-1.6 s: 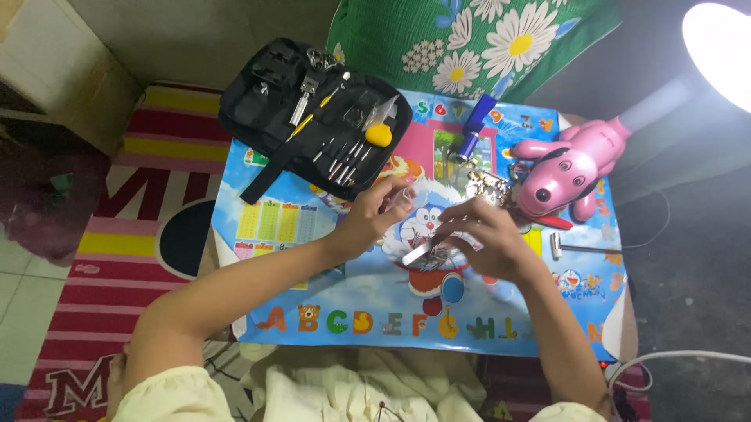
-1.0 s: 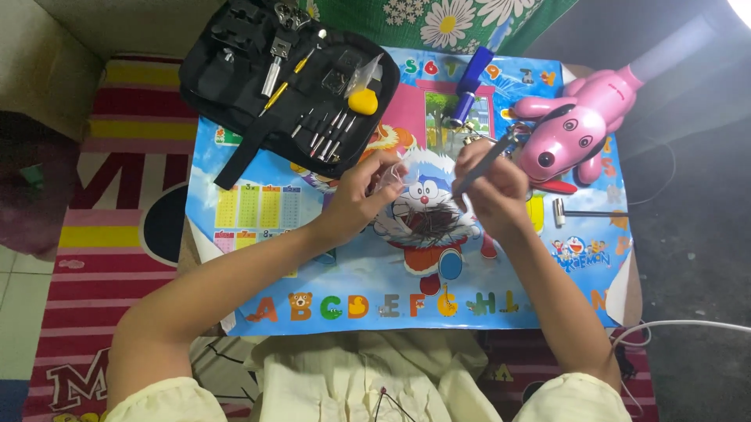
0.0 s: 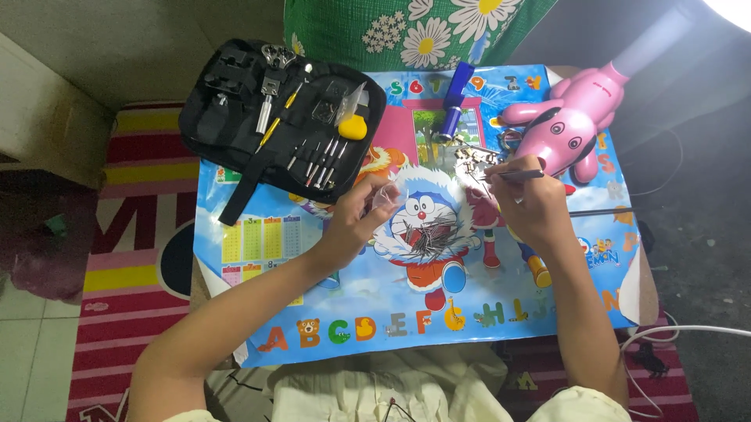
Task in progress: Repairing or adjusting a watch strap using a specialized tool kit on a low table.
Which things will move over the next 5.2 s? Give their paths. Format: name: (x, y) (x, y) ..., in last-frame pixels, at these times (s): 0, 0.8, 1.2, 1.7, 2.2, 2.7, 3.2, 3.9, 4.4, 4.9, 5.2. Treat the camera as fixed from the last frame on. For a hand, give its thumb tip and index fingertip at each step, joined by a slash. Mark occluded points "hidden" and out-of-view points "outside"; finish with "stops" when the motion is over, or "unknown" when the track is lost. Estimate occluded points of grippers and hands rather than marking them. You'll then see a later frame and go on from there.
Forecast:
metal tweezers: (516, 175) (516, 178) (534, 219) (534, 224) (531, 183) (518, 186) (522, 187) (527, 185) stops
small clear plastic container: (385, 198) (393, 209) (407, 222) (406, 220) stops
left hand: (396, 206)/(397, 193) (408, 221)/(406, 200) (420, 238)/(421, 214) (420, 234)/(421, 212) stops
right hand: (492, 180)/(499, 176) (494, 178)/(497, 177) (482, 210)/(494, 212) (487, 218)/(496, 217) (503, 177)/(508, 178) (495, 183)/(503, 185) (500, 185)/(504, 188) (503, 182)/(503, 188) stops

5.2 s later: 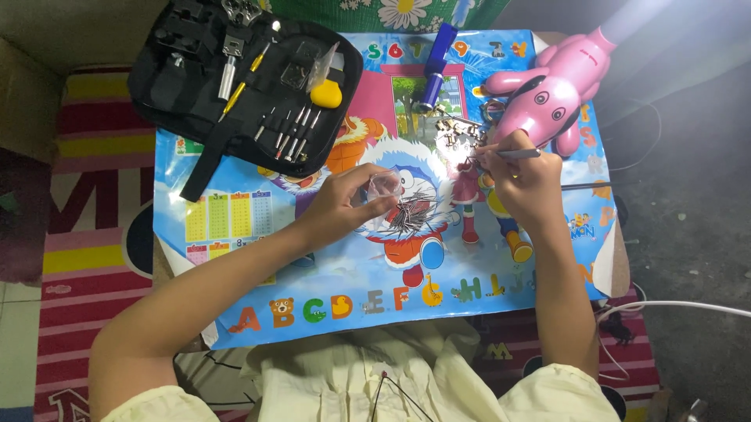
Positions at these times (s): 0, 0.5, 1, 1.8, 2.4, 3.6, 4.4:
metal tweezers: (512, 155) (534, 192) (494, 217) (468, 217) (465, 216) (526, 218) (458, 197)
small clear plastic container: (384, 186) (384, 191) (388, 198) (394, 200) (383, 200) (381, 194) (375, 188)
left hand: (397, 205)/(398, 183) (398, 204)/(398, 185) (400, 213)/(401, 189) (400, 204)/(400, 199) (398, 206)/(385, 212) (393, 196)/(380, 197) (394, 196)/(393, 184)
right hand: (490, 153)/(491, 159) (484, 178)/(497, 182) (460, 210)/(480, 208) (430, 209)/(437, 217) (438, 210)/(441, 220) (489, 204)/(503, 217) (442, 199)/(442, 201)

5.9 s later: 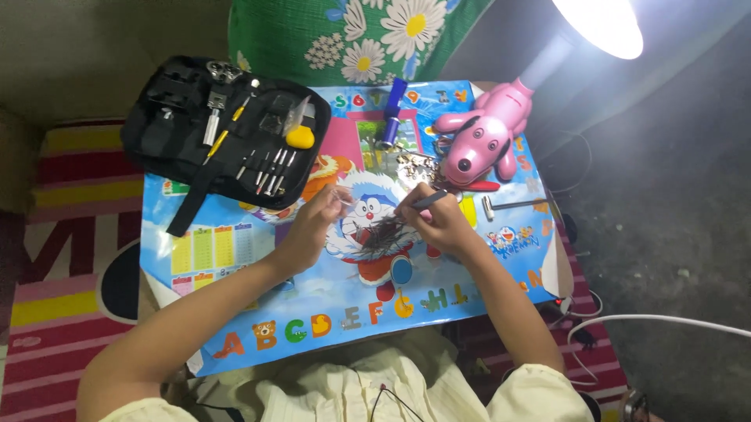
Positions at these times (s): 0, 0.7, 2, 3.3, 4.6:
metal tweezers: (422, 203) (410, 211) (419, 207) (449, 210) (418, 210)
small clear plastic container: (343, 200) (334, 196) (341, 203) (350, 213) (363, 217)
left hand: (336, 199)/(352, 203) (333, 194)/(347, 197) (344, 208)/(354, 201) (353, 212)/(362, 205) (365, 232)/(374, 199)
right hand: (401, 208)/(401, 209) (398, 214)/(397, 211) (403, 210)/(400, 205) (418, 203)/(425, 207) (401, 220)/(401, 215)

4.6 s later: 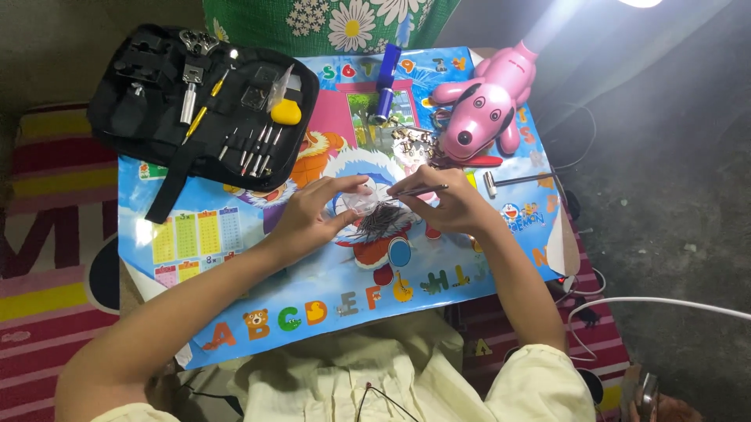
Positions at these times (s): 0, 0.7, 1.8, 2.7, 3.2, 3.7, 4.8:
metal tweezers: (417, 191) (417, 185) (414, 192) (423, 190) (422, 191) (458, 175) (409, 212)
small clear plastic container: (358, 200) (354, 198) (355, 207) (362, 205) (362, 204) (360, 205) (357, 216)
left hand: (361, 216)/(369, 180) (365, 214)/(361, 179) (367, 225)/(372, 190) (366, 223)/(367, 186) (367, 222)/(366, 185) (366, 224)/(364, 186) (359, 224)/(367, 210)
right hand: (399, 202)/(398, 197) (398, 197)/(400, 190) (403, 205)/(393, 192) (404, 200)/(403, 201) (401, 196)/(402, 200) (428, 179)/(432, 179) (386, 214)/(391, 218)

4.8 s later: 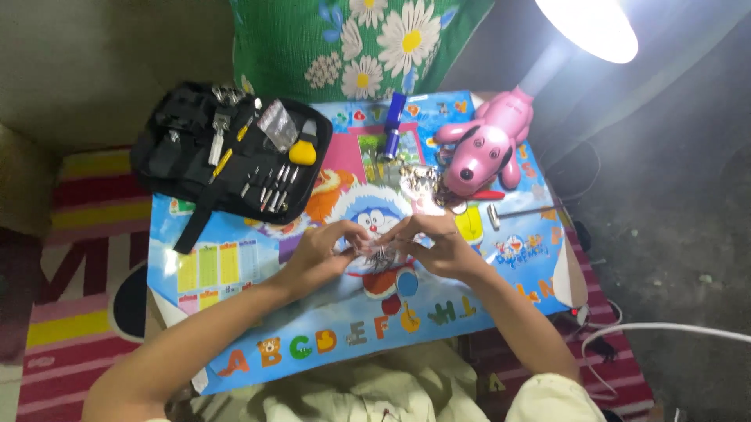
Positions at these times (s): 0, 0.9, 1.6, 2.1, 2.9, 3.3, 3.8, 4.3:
metal tweezers: (411, 243) (430, 212) (411, 230) (406, 224) (412, 208) (439, 186) (429, 205) (420, 210)
small clear plastic container: (363, 246) (364, 238) (364, 237) (365, 229) (362, 226) (364, 220) (365, 229) (366, 229)
left hand: (365, 254)/(372, 240) (365, 244)/(365, 231) (367, 247)/(362, 223) (366, 243)/(362, 217) (366, 240)/(357, 212) (364, 236)/(355, 207) (370, 243)/(362, 213) (367, 242)/(359, 212)
right hand: (389, 244)/(393, 248) (410, 226)/(411, 227) (399, 231)/(392, 230) (392, 227)/(384, 225) (387, 222)/(381, 218) (412, 201)/(408, 198) (406, 213)/(398, 185) (394, 216)/(384, 182)

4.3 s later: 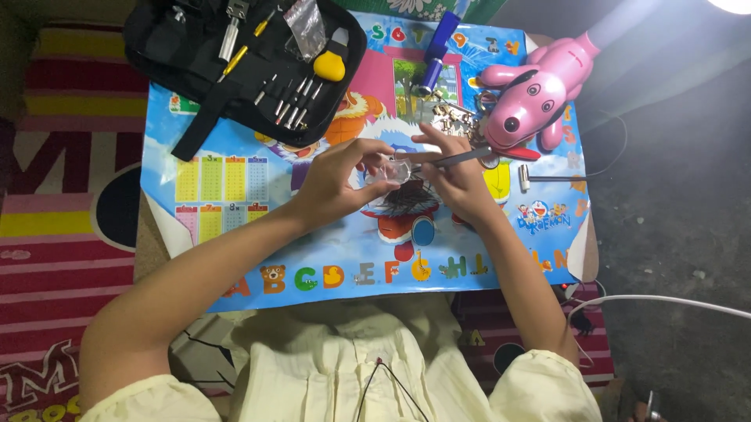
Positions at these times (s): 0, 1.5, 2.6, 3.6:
metal tweezers: (455, 159) (447, 179) (455, 163) (442, 165)
left hand: (394, 185)/(391, 150) (394, 184)/(393, 151) (380, 181)/(373, 165) (390, 183)/(387, 143)
right hand: (424, 162)/(421, 122) (426, 169)/(412, 145) (425, 159)/(409, 145) (414, 165)/(403, 149)

